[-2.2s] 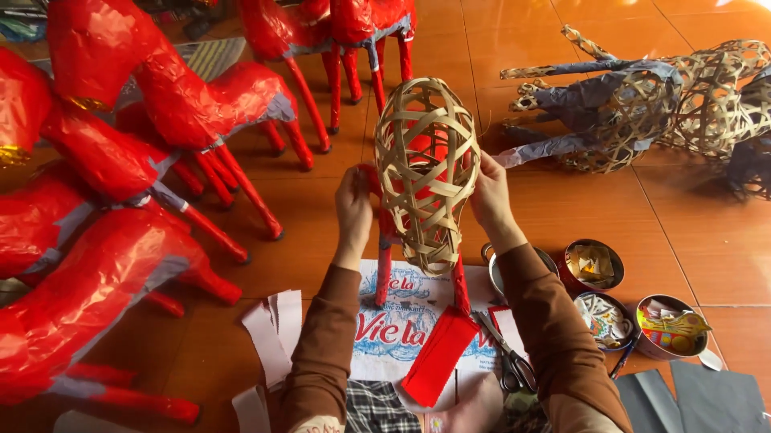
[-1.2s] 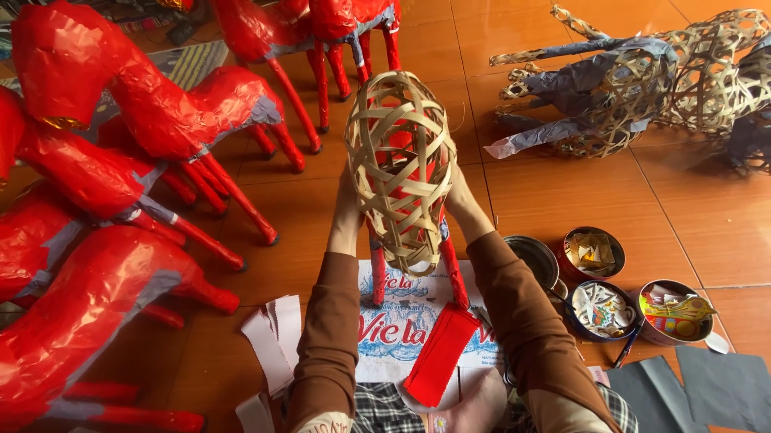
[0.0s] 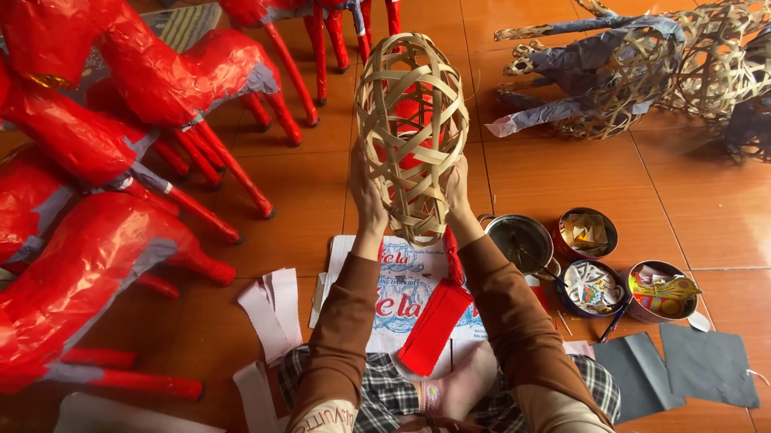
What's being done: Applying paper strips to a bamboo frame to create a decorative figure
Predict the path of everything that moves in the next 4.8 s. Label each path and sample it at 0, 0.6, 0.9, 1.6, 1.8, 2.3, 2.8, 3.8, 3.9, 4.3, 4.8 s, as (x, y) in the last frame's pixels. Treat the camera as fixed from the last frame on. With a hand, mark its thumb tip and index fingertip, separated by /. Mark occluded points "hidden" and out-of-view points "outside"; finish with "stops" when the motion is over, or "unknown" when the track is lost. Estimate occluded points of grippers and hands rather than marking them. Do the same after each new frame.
bamboo horse frame partly covered in red paper: (412, 142) (407, 149) (409, 177) stops
stack of red paper strips with white backs: (434, 328) (434, 328) (434, 328) (442, 320) (431, 346) (456, 343) stops
single red paper strip with white back: hidden hidden hidden hidden hidden hidden (429, 338) (419, 320) stops
thin glue brush: hidden hidden (519, 273) (519, 273) (519, 273) (519, 273) (526, 267) (458, 316) (445, 323) (424, 311) (439, 379)
left hand: (358, 156)/(359, 136) (339, 125)/(355, 117) (312, 227)/(319, 223) (435, 355)/(432, 340) (428, 339)/(438, 339) (435, 357)/(433, 344) (412, 339)/(413, 333) (409, 338)/(404, 332) (412, 342)/(407, 338) (418, 351)/(415, 351) (416, 353)/(416, 357)
right hand: (449, 152)/(435, 155) (455, 130)/(438, 120) (476, 219)/(481, 218) (453, 367)/(436, 328) (426, 354)/(427, 332) (496, 300)/(499, 287) (526, 300)/(527, 279) (476, 344)/(468, 348) (470, 349)/(463, 352) (442, 329)/(432, 324) (471, 407)/(457, 397)

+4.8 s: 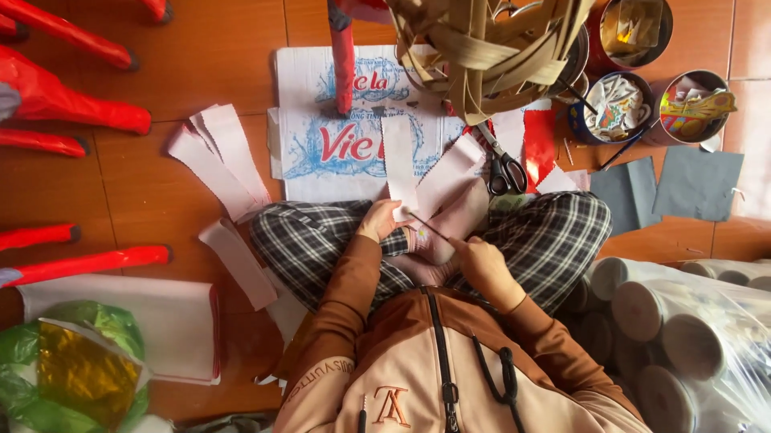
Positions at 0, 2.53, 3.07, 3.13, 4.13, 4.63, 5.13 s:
bamboo horse frame partly covered in red paper: (470, 48) (470, 48) outside outside (414, 44) (412, 125) (411, 128)
single red paper strip with white back: (400, 166) (421, 93) outside outside (417, 185) (422, 247) (425, 245)
thin glue brush: (431, 229) (545, 112) stops
left hand: (403, 197)/(401, 199) (386, 99)/(399, 87) outside outside (390, 199)/(383, 170) (386, 257)/(400, 233) (372, 246)/(387, 248)
right hand: (465, 253)/(450, 243) (501, 71)/(429, 79) outside outside (456, 201)/(445, 188) (474, 230)/(462, 232) (484, 241)/(462, 245)

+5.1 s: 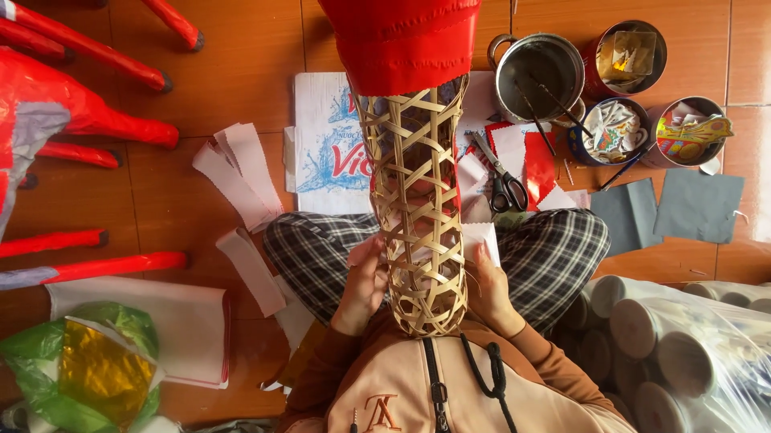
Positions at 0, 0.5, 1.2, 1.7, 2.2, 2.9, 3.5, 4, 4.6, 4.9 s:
bamboo horse frame partly covered in red paper: (411, 138) (409, 139) (412, 129) (412, 119) (414, 120) (421, 117) (414, 110) (433, 98) (435, 88) (449, 85)
single red paper strip with white back: (422, 244) (424, 246) (418, 238) (425, 228) (420, 231) (413, 226) (416, 222) (432, 211) (438, 193) (447, 187)
left hand: (373, 244)/(387, 247) (382, 243)/(391, 228) (362, 221)/(373, 217) (430, 246)/(396, 211) (437, 241)/(387, 196) (417, 238)/(374, 194) (413, 236)/(378, 188) (408, 219)/(376, 167) (410, 210)/(423, 164) (397, 171)/(402, 156)
right hand: (475, 240)/(455, 245) (455, 262)/(458, 239) (439, 256)/(435, 230) (467, 238)/(465, 209) (443, 248)/(460, 197) (442, 252)/(441, 218) (443, 244)/(432, 236) (469, 234)/(466, 231) (475, 223)/(474, 222) (491, 217)/(490, 216)

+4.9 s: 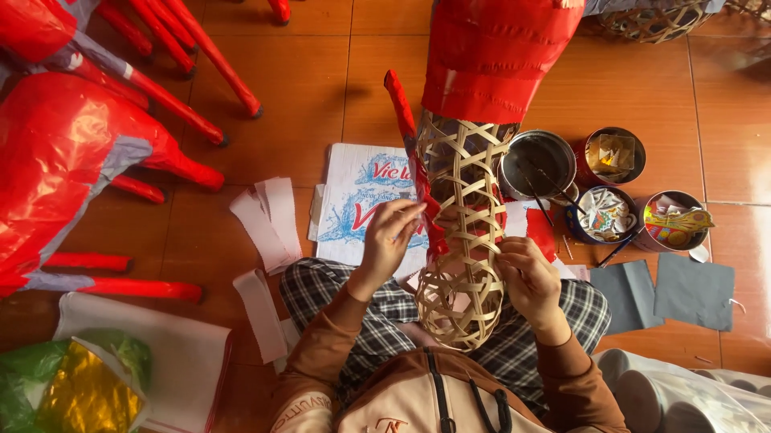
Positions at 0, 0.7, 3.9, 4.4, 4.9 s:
bamboo horse frame partly covered in red paper: (465, 154) (465, 153) hidden hidden (469, 84)
single red paper strip with white back: (460, 232) (467, 232) (445, 77) (453, 62) (448, 70)
left hand: (418, 218)/(424, 205) (435, 215)/(449, 200) (388, 143)/(369, 107) (384, 42)/(380, 37) outside

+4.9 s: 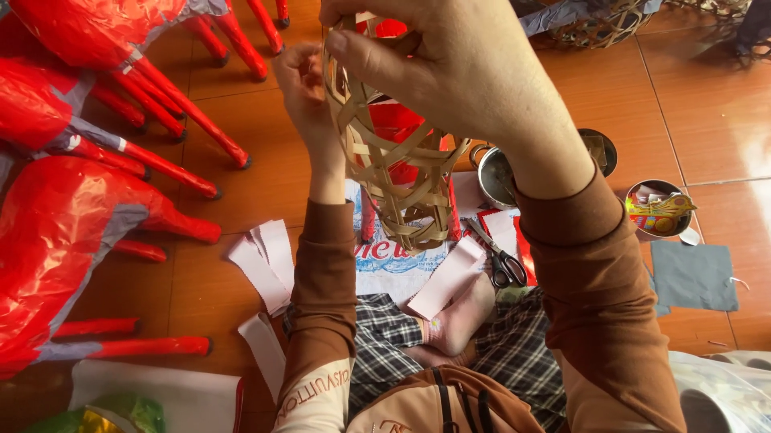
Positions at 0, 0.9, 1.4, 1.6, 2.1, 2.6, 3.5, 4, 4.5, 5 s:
bamboo horse frame partly covered in red paper: (400, 132) (398, 127) (398, 128) (402, 129) (402, 125) (397, 118) (395, 120) (403, 108) (391, 98) (391, 98)
single red paper strip with white back: (395, 114) (394, 111) (395, 113) (399, 114) (398, 103) (395, 99) (398, 93) (396, 87) hidden hidden
left hand: (312, 63)/(318, 50) (336, 87)/(345, 73) (339, 76)/(338, 57) (349, 85)/(343, 57) (342, 31)/(348, 54) (325, 24)/(337, 65) (327, 21)/outside (277, 21)/outside (261, 220)/(277, 211) (250, 372)/(245, 377)
right hand: (336, 31)/(347, 37) (323, 36)/(327, 29) (335, 32)/(330, 24) (334, 31)/(333, 25) (332, 18)/(338, 24) (325, 15)/(334, 19) (325, 11)/(339, 25) unknown

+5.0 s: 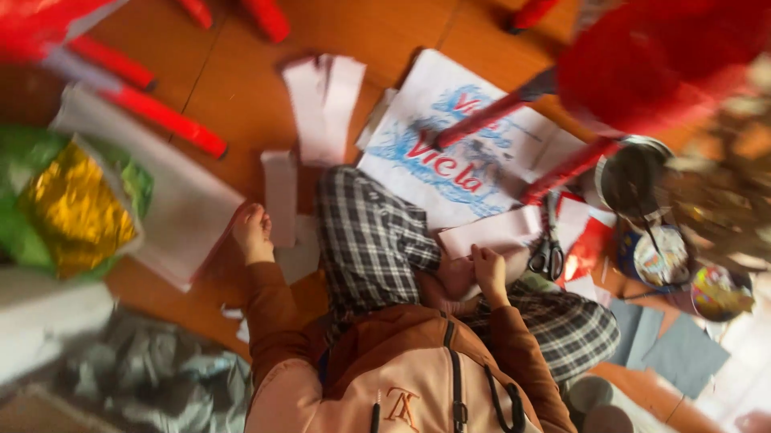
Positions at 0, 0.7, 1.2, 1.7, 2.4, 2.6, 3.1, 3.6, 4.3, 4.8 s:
bamboo horse frame partly covered in red paper: (675, 102) (675, 102) (675, 102) (675, 102) (675, 102) (675, 102) (675, 102) outside outside outside
stack of red paper strips with white backs: (488, 232) (484, 229) (488, 231) (509, 255) stops
gold foil sheet with white back: (300, 249) (300, 249) (257, 271) (409, 178) (551, 255) (585, 259) (687, 237) (633, 187) (653, 194) (651, 193)
left hand: (262, 203)/(255, 204) (287, 261)/(269, 262) (241, 273)/(238, 267) (386, 175)/(379, 157) (577, 209)/(593, 201) (556, 196)/(569, 196) (636, 143)/(658, 93) (662, 79)/(716, 27) outside (708, 79)/outside
right hand: (475, 244)/(473, 255) (474, 239)/(469, 240) (476, 240)/(471, 240) (446, 218)/(454, 194) (593, 281)/(610, 258) (683, 312)/(707, 290) outside outside outside outside

